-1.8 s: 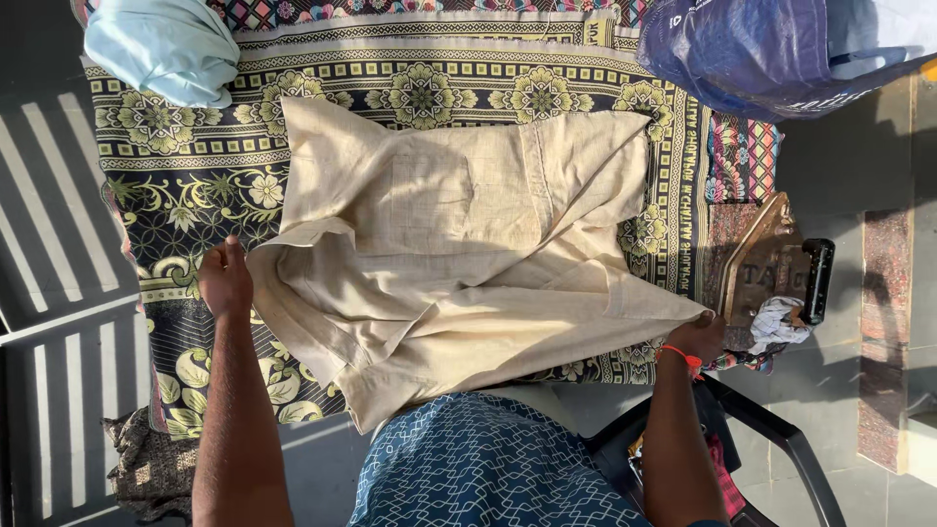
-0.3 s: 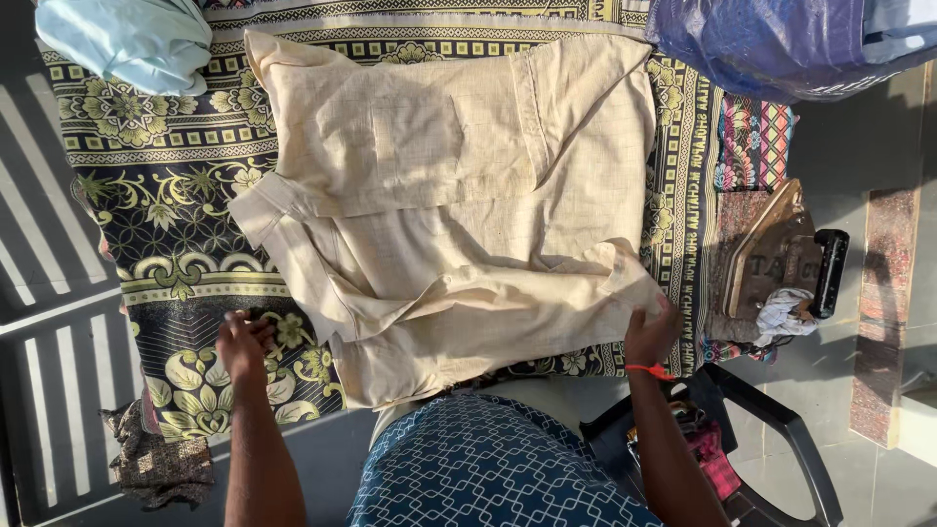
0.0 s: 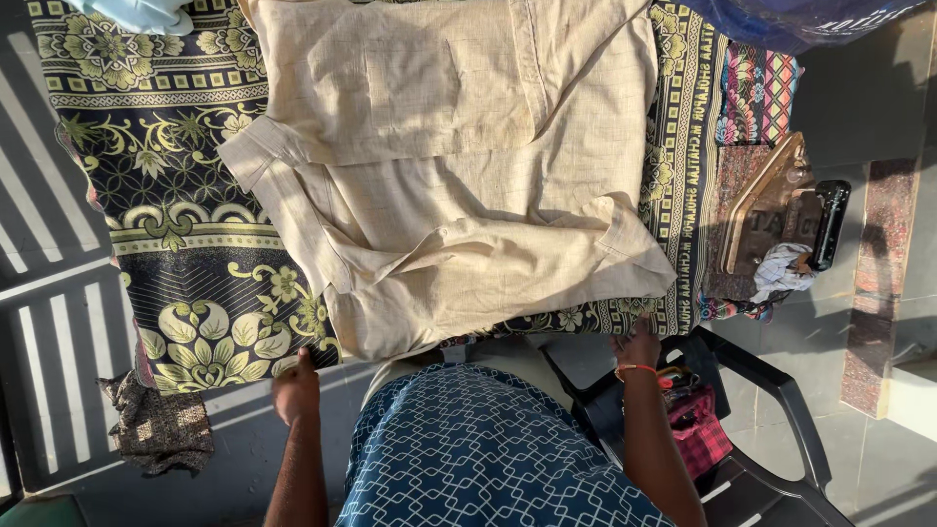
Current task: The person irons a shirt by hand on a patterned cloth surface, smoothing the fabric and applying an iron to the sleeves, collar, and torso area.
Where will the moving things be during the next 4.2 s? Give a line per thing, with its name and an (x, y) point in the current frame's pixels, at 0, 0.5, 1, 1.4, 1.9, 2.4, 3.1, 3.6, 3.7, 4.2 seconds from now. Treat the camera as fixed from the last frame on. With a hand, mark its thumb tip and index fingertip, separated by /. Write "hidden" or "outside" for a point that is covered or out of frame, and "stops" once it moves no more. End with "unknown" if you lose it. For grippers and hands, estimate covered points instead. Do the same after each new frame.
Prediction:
left hand: (302, 352)/(311, 376) (264, 361)/(240, 384) (334, 264)/(306, 269) (261, 242)/(246, 235) (258, 239)/(245, 226) (261, 236)/(248, 225) (270, 231)/(254, 224) (280, 234)/(256, 229) (285, 239)/(262, 234) (280, 242)/(257, 235)
right hand: (645, 309)/(642, 314) (653, 331)/(690, 339) (635, 263)/(648, 240) (628, 269)/(630, 265) (560, 239)/(553, 226) (662, 255)/(664, 249) (659, 254)/(660, 256) (571, 230)/(587, 230) (572, 228)/(583, 227) (652, 273)/(653, 273)

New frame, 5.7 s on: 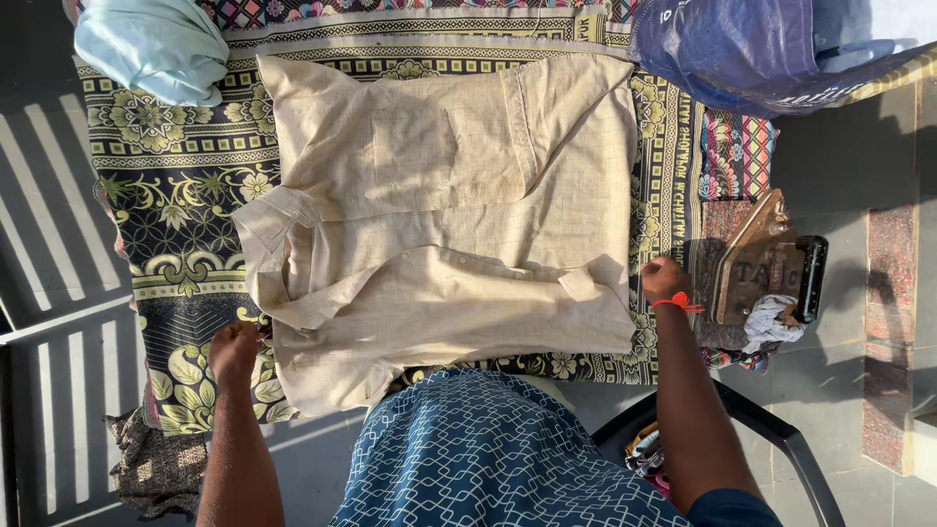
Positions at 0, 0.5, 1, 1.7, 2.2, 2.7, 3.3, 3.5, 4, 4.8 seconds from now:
beige short-sleeved shirt: (447, 227) (447, 221) (446, 213) (420, 184) (416, 185) (424, 174) (428, 180) (431, 189) (431, 211) (425, 201)
left hand: (242, 318)/(247, 330) (307, 147)/(282, 144) (278, 107)/(266, 107) (212, 136)/(191, 136) (270, 325)/(272, 338) (272, 284)/(274, 294) (268, 315)/(258, 324) (268, 323)/(255, 333) (225, 323)/(217, 326) (364, 200)/(348, 171)
right hand: (642, 255)/(646, 258) (615, 111)/(633, 94) (628, 99)/(635, 97) (578, 152)/(597, 128) (561, 292)/(563, 280) (609, 253)/(610, 265) (620, 280)/(637, 290) (616, 289)/(630, 298) (624, 269)/(639, 269) (554, 58)/(563, 45)

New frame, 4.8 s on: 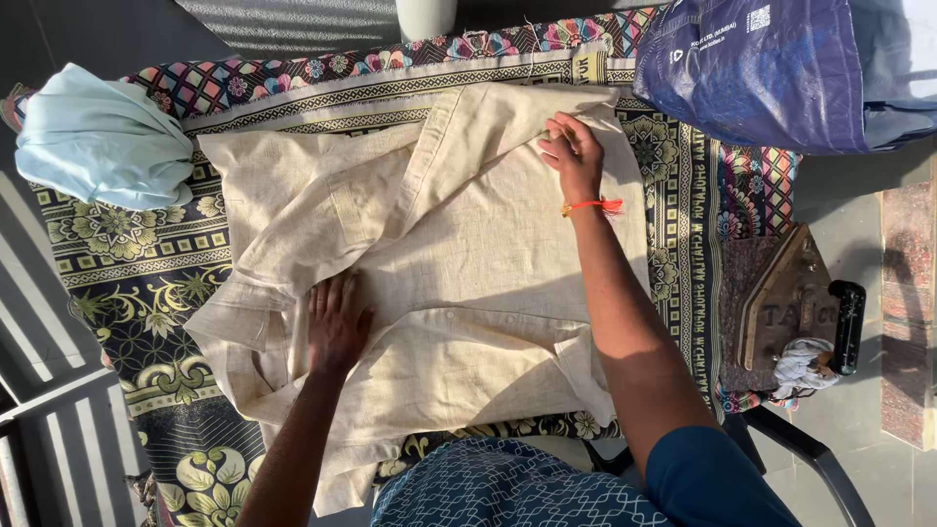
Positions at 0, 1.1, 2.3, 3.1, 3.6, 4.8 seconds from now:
beige short-sleeved shirt: (432, 278) (448, 269) (433, 303) (446, 314) (447, 319) (442, 298)
left hand: (369, 301)/(349, 272) (337, 226)/(312, 205) (351, 485)/(354, 471) (255, 444)/(256, 445) (249, 396)/(197, 400) (129, 348)/(135, 328)
right hand: (561, 131)/(570, 113) (618, 175)/(650, 139) (605, 445)/(595, 445) (622, 392)/(634, 399) (616, 382)/(640, 400) (637, 345)/(657, 345)

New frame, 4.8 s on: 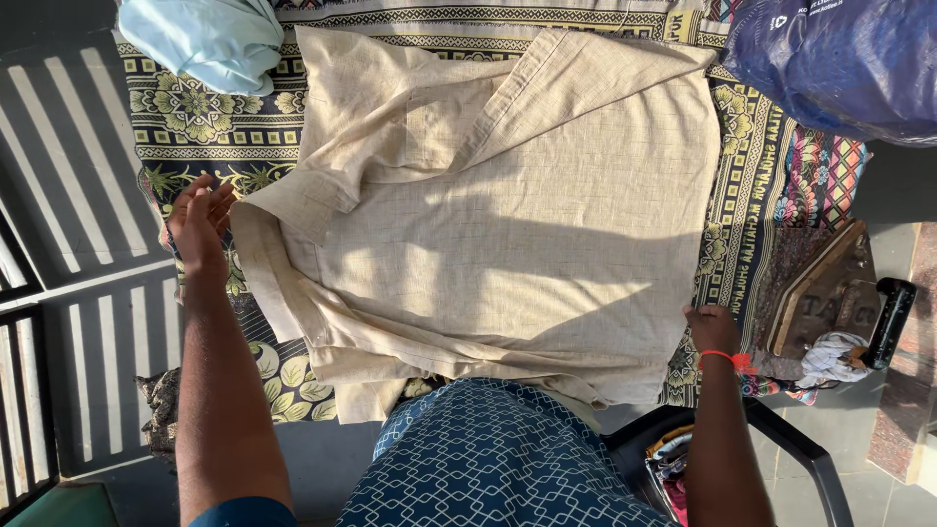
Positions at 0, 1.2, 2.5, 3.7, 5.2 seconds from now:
beige short-sleeved shirt: (490, 227) (496, 208) (499, 213) (502, 247) (492, 250)
heavy metal iron with black handle and white rag: (834, 303) (834, 303) (834, 303) (834, 303) (620, 294)
left hand: (211, 189)/(216, 176) (297, 126)/(284, 128) (465, 220)/(453, 178) (508, 322)/(477, 271) (514, 355)/(472, 279)
right hand: (677, 300)/(696, 305) (706, 92)/(724, 84) (620, 194)/(655, 160) (659, 306)/(695, 282) (604, 300)/(623, 303)

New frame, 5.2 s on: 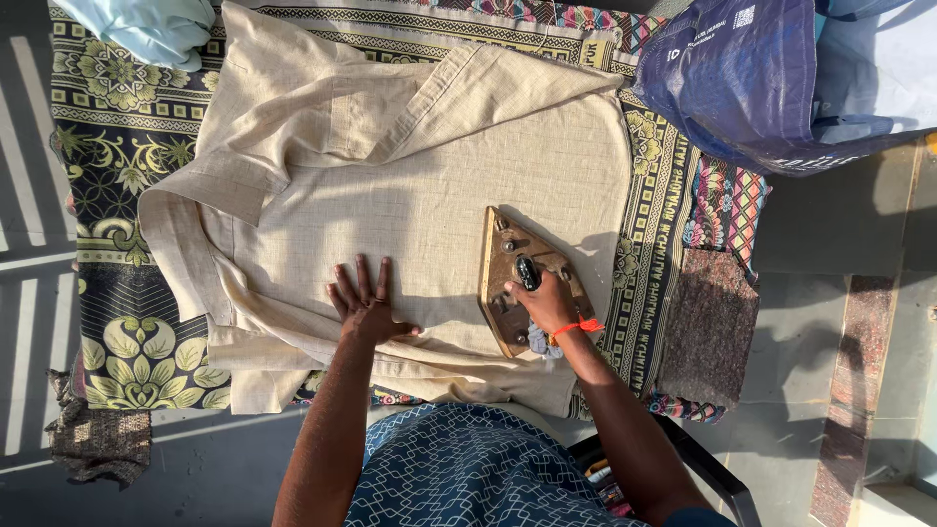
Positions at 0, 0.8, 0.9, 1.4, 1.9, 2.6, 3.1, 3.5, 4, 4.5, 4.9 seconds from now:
beige short-sleeved shirt: (403, 227) (403, 221) (408, 215) (398, 191) (407, 183) (404, 185) (410, 191) (411, 171) (425, 203) (417, 206) (425, 200)
heavy metal iron with black handle and white rag: (527, 281) (571, 326) (566, 326) (564, 331) (564, 327) (568, 320) (577, 290) (590, 242) (613, 155) (541, 267) (531, 269)
left hand: (420, 334)/(384, 256) (434, 297)/(390, 240) (465, 255)/(441, 212) (611, 254)/(615, 252) (591, 256)/(602, 265) (595, 238)/(607, 235) (621, 173)/(624, 175) (636, 80)/(645, 75) (445, 268)/(437, 223) (419, 277)/(400, 229) (424, 287)/(392, 225)
right hand: (506, 282)/(526, 287) (561, 324)/(575, 321) (558, 327)/(573, 313) (550, 323)/(569, 311) (552, 321)/(564, 319) (560, 314)/(571, 310) (574, 285)/(585, 288) (588, 230)/(596, 238) (627, 131)/(636, 141) (538, 268)/(557, 266) (530, 276)/(548, 267)

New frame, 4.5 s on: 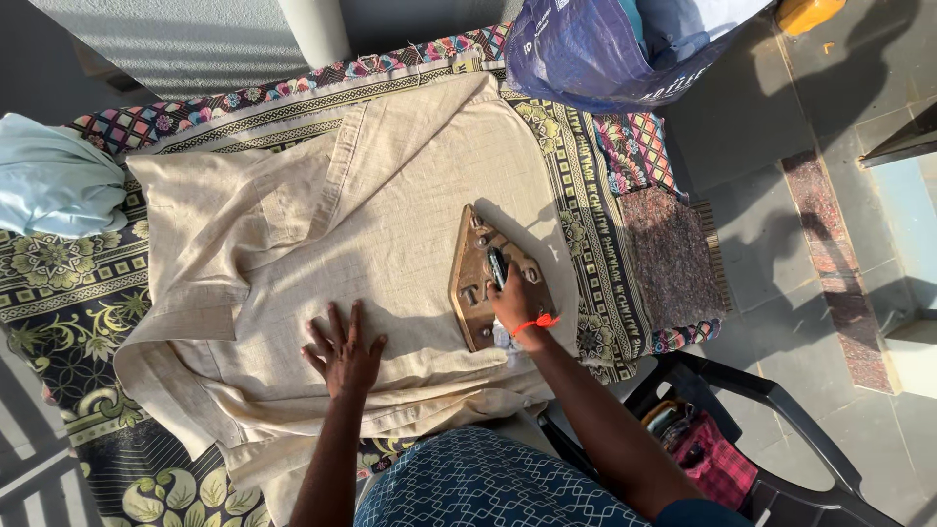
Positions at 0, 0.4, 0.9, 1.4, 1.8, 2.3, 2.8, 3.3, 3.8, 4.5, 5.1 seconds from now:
beige short-sleeved shirt: (359, 278) (363, 270) (368, 285) (366, 280) (356, 277) (358, 277) (347, 270) (336, 256) (344, 263) (344, 270) (344, 263)
heavy metal iron with black handle and white rag: (495, 281) (486, 287) (479, 150) (457, 264) (434, 322) (424, 211) (395, 189) (411, 290) (350, 337) (352, 343) (473, 304)
left hand: (388, 340)/(352, 304) (396, 346)/(343, 305) (398, 360)/(346, 314) (396, 348)/(344, 305) (347, 291)/(332, 251) (298, 190)/(257, 160) (224, 387)/(217, 379) (249, 437)/(247, 439) (236, 441)/(250, 439) (231, 441)/(241, 459) (161, 456)/(144, 454)
right hand: (491, 284)/(506, 274) (486, 294)/(499, 278) (489, 138)/(503, 126) (460, 264)/(470, 249) (435, 326)/(446, 309) (427, 204)/(438, 192) (402, 188)/(409, 176) (420, 296)/(421, 282) (362, 354)/(353, 337) (374, 365)/(362, 349) (487, 313)/(484, 298)

